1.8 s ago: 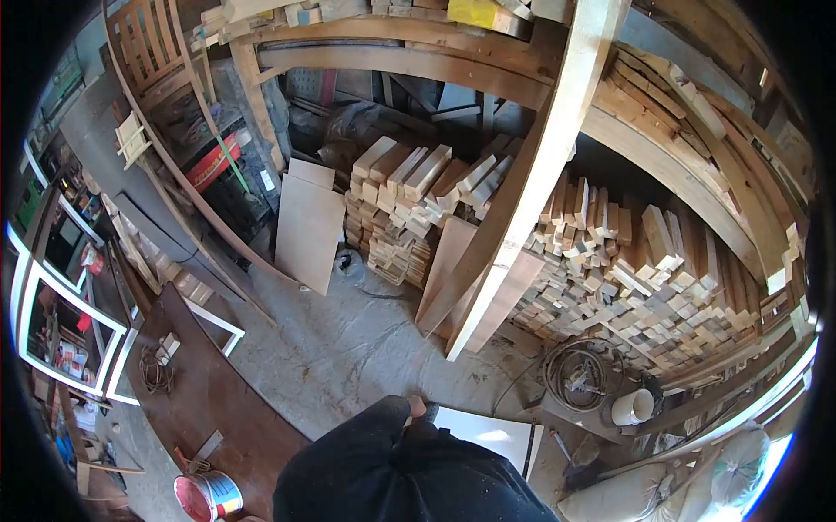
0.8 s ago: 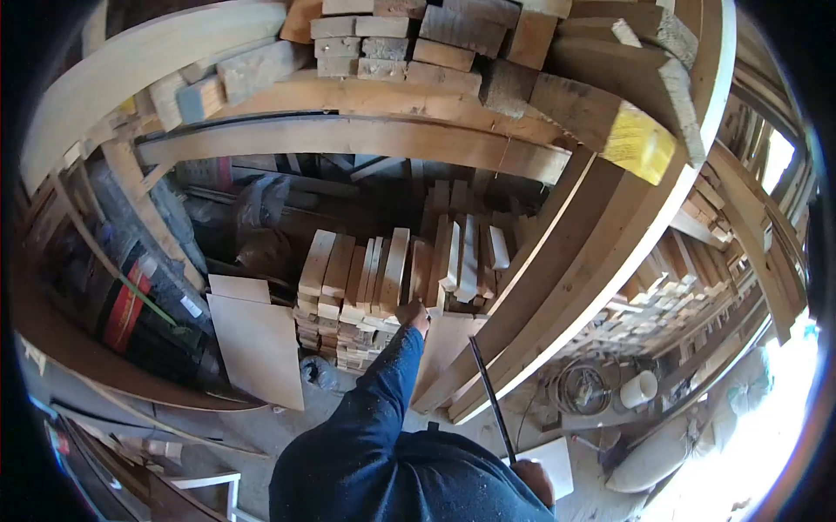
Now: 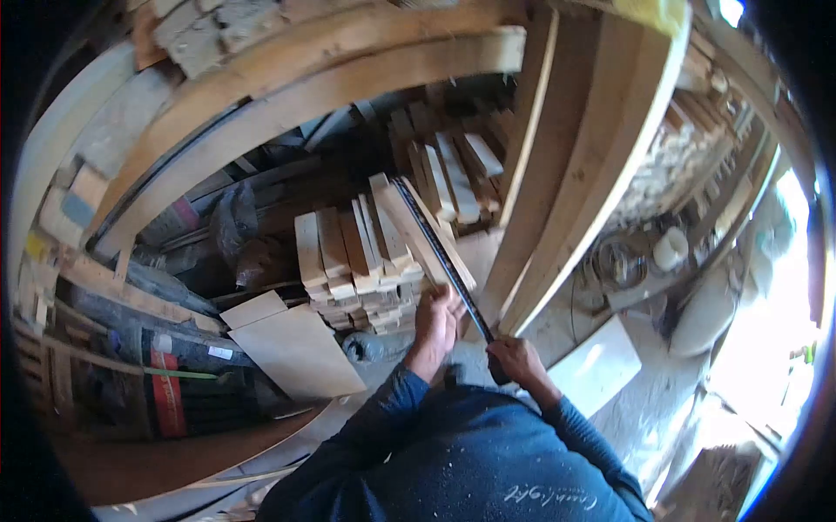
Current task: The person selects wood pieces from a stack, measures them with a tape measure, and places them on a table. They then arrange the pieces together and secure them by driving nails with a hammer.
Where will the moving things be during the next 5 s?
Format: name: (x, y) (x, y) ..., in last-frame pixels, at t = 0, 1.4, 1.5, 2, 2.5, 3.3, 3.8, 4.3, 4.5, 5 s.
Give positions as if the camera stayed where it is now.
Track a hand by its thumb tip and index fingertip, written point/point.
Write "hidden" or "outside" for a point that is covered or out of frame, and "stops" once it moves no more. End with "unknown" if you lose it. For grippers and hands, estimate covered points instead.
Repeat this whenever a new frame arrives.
tape measure with black blade: (498, 364) (541, 401) (533, 389) (554, 410) (554, 486) (488, 500) (447, 504) (459, 514) outside (471, 488)
tan wooden plank: (426, 238) (331, 251) (369, 260) (557, 368) (578, 454) outside outside stops
pale knotty wooden plank: hidden hidden hidden hidden hidden (464, 320) (498, 457) (497, 499) (493, 504) outside
left hand: (447, 287)/(445, 289) (342, 281)/(344, 279) (383, 302)/(384, 293) (439, 235)/(444, 244) (427, 227)/(426, 227) (442, 347)/(464, 335) (475, 461)/(485, 456) (479, 503)/(497, 500) (479, 481)/(491, 476) (429, 271)/(425, 271)
right hand: (493, 350)/(492, 353) (532, 384)/(537, 378) (521, 372)/(528, 359) (554, 387)/(553, 395) (569, 469)/(558, 471) outside (475, 498)/(476, 491) (494, 507)/(489, 488) (489, 521)/(494, 499) outside

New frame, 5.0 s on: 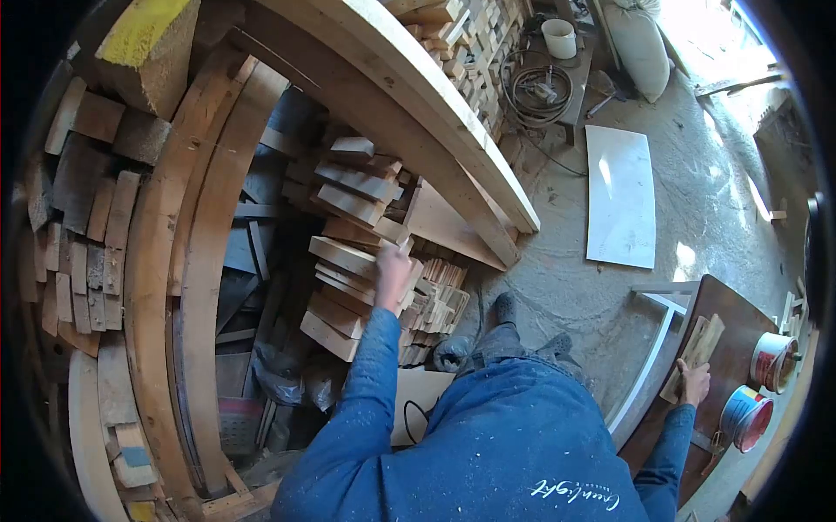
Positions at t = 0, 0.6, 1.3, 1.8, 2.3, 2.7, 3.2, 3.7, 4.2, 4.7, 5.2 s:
tape measure with black blade: (615, 372) (594, 332) (423, 302) (621, 387) (583, 413) (587, 422) (587, 419) (588, 418) (588, 416) (554, 423) (576, 419)
thick wooden block: (349, 258) (347, 264) (344, 272) (319, 331) stops
weathered pale plank with holes: hidden hidden hidden (354, 278) (357, 270) (386, 289) (627, 364) (701, 361) stops
dark gray plank with holes: hidden hidden hidden hidden hidden hidden hidden hidden hidden (343, 264) (354, 295)
left hand: (404, 256)/(403, 259) (370, 254)/(362, 250) (349, 256)/(319, 260) (315, 316)/(300, 320) (359, 260)/(354, 274) (393, 294)/(396, 292) (604, 390)/(606, 365) (468, 355)/(464, 346) (371, 282)/(374, 286) (338, 262)/(347, 266) (358, 293)/(358, 293)
right hand: (683, 363)/(704, 368) (590, 302)/(608, 292) (402, 293)/(411, 287) (609, 372)/(614, 378) (575, 398)/(580, 403) (586, 397)/(586, 402) (618, 389)/(646, 377) (693, 374)/(714, 375) (585, 399)/(594, 400) (556, 408)/(560, 413) (577, 401)/(581, 403)

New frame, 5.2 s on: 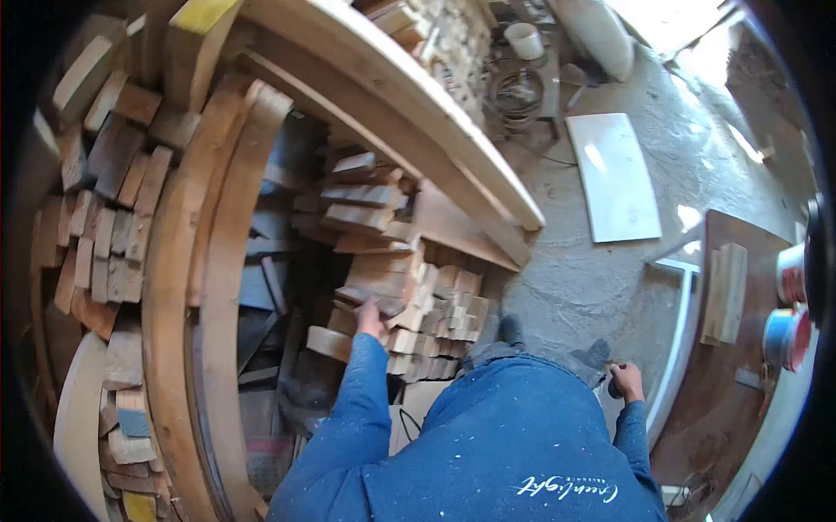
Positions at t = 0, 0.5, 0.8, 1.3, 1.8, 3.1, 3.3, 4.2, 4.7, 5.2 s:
tape measure with black blade: (617, 386) (683, 358) (717, 363) (725, 375) (699, 416) (735, 384) (733, 390) (730, 391) stops
dark gray plank with holes: (371, 298) (633, 294) (709, 312) (726, 320) (736, 290) (752, 319) stops
brown stained wooden plank: hidden hidden (739, 295) (715, 315) (734, 290) (722, 301) stops
light brown wooden plank: hidden hidden hidden hidden (716, 290) (717, 344) stops
left hand: (375, 295)/(375, 298) (621, 305)/(611, 277) (707, 319)/(702, 304) (717, 303)/(718, 324) (744, 300)/(728, 293) (740, 340)/(738, 342) (750, 319)/(743, 317) (750, 275)/(746, 271) (749, 275)/(746, 271) (743, 284)/(749, 276)
right hand: (613, 366)/(617, 370) (684, 324)/(674, 317) (725, 327)/(719, 310) (726, 343)/(731, 321) (699, 414)/(696, 410) (735, 376)/(744, 370) (733, 381)/(741, 380) (730, 384)/(734, 386) stops

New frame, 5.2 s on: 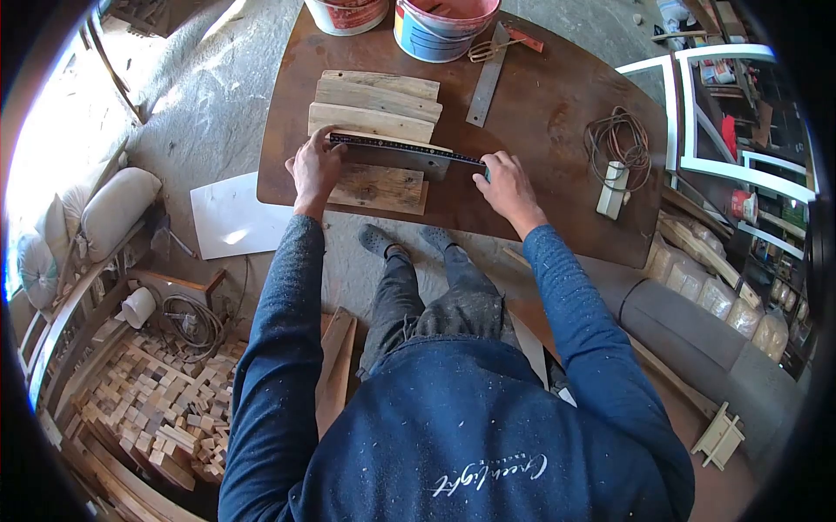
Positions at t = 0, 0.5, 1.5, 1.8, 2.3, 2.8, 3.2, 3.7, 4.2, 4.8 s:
tape measure with black blade: (489, 172) (489, 174) (432, 142) (438, 144) (441, 142) (440, 146) (432, 150) (378, 182) (450, 203) (447, 205)
dark gray plank with holes: (392, 158) (390, 159) (280, 206) (304, 209) (311, 211) (286, 161) (331, 94) (353, 87) stops
left hand: (342, 148)/(333, 129) (342, 148)/(328, 137) (224, 198)/(234, 193) (246, 203)/(256, 197) (251, 202)/(262, 197) (236, 197)/(247, 190) (275, 108)/(285, 104) (309, 182)/(300, 177) stops
right hand: (478, 176)/(486, 161) (479, 179)/(487, 163) (429, 145)/(436, 138) (431, 148)/(441, 139) (433, 150)/(445, 138) (428, 153)/(444, 143) (424, 148)/(437, 145) (376, 180)/(386, 184) (446, 200)/(450, 200) (448, 203)/(451, 202)

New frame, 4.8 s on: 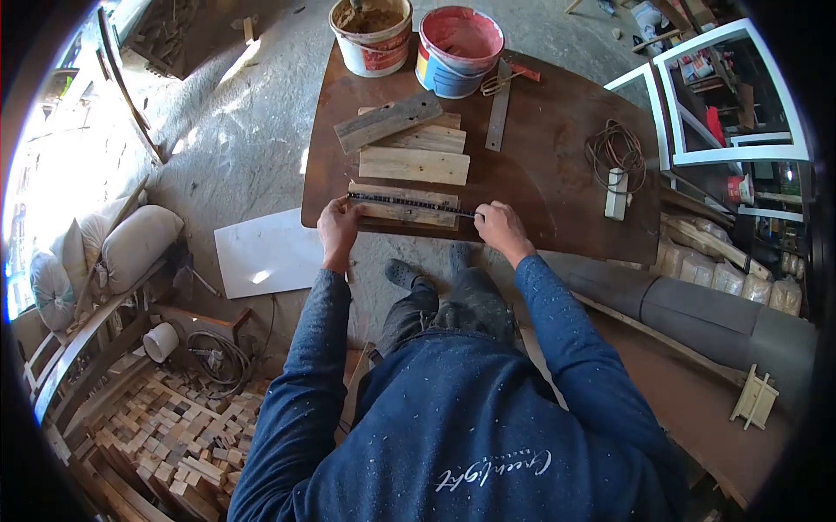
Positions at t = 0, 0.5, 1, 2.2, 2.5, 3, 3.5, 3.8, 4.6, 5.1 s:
tape measure with black blade: (479, 218) (516, 228) (478, 215) (558, 203) (576, 209) (553, 195) (454, 216) (482, 219) (488, 213) (533, 214)
pale knotty wooden plank: (414, 166) (414, 166) (414, 166) (414, 166) (414, 166) (420, 162) (406, 205) (406, 205) (414, 200) (432, 172)
dark gray plank with holes: (388, 121) (388, 121) (388, 121) (388, 121) (388, 121) (388, 121) (388, 121) (388, 121) (388, 121) (413, 127)
brown stained wooden plank: (404, 205) (403, 216) (413, 250) (523, 207) (545, 187) (540, 181) stops
left hand: (360, 206)/(347, 199) (353, 231)/(346, 224) (376, 245)/(365, 219) (490, 202)/(487, 184) (512, 180)/(509, 168) (427, 169)/(439, 142) (401, 246)/(406, 218) (402, 249)/(406, 219) (410, 236)/(410, 217) (387, 147)/(396, 117)
right hand: (481, 215)/(482, 215) (512, 223)/(513, 224) (478, 212)/(480, 215) (557, 199)/(556, 202) (574, 204)/(576, 210) (554, 191)/(554, 195) (456, 214)/(459, 217) (478, 215)/(482, 217) (488, 209)/(490, 210) (531, 195)/(532, 204)

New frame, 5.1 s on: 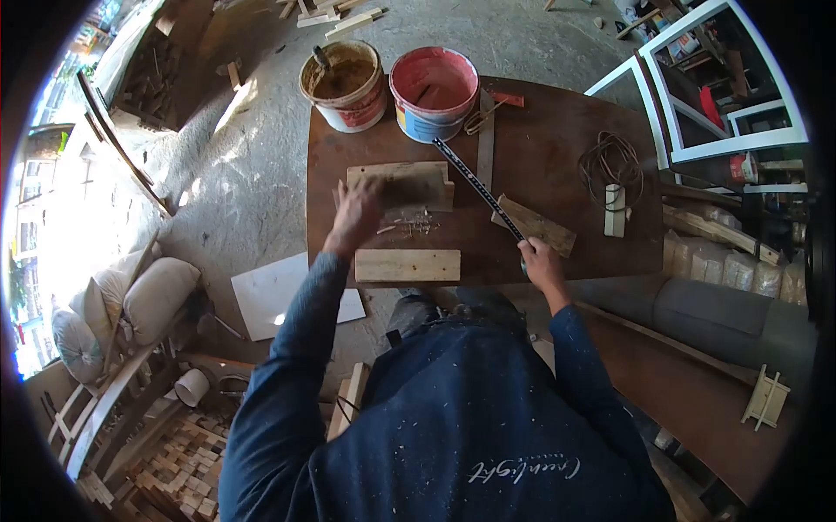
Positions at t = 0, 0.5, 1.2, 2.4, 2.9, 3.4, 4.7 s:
tape measure with black blade: (526, 258) (501, 227) (475, 200) (484, 186) (471, 175) (473, 177) (467, 261)
tan wooden plank: (418, 197) (418, 197) (418, 197) (400, 219) (396, 261) (399, 261) (402, 267)
dark gray plank with holes: (398, 191) (400, 228) stops
left hand: (377, 212)/(381, 181) (399, 229)/(399, 208) (408, 233)/(400, 203) (399, 227)/(405, 212) (388, 262)/(406, 242) (399, 268)/(410, 237) (406, 262)/(407, 256)
right hand: (522, 241)/(525, 247) (497, 221)/(502, 226) (472, 197)/(476, 199) (482, 181)/(484, 185) (469, 172)/(473, 177) (470, 174)/(474, 178) (467, 260)/(470, 261)

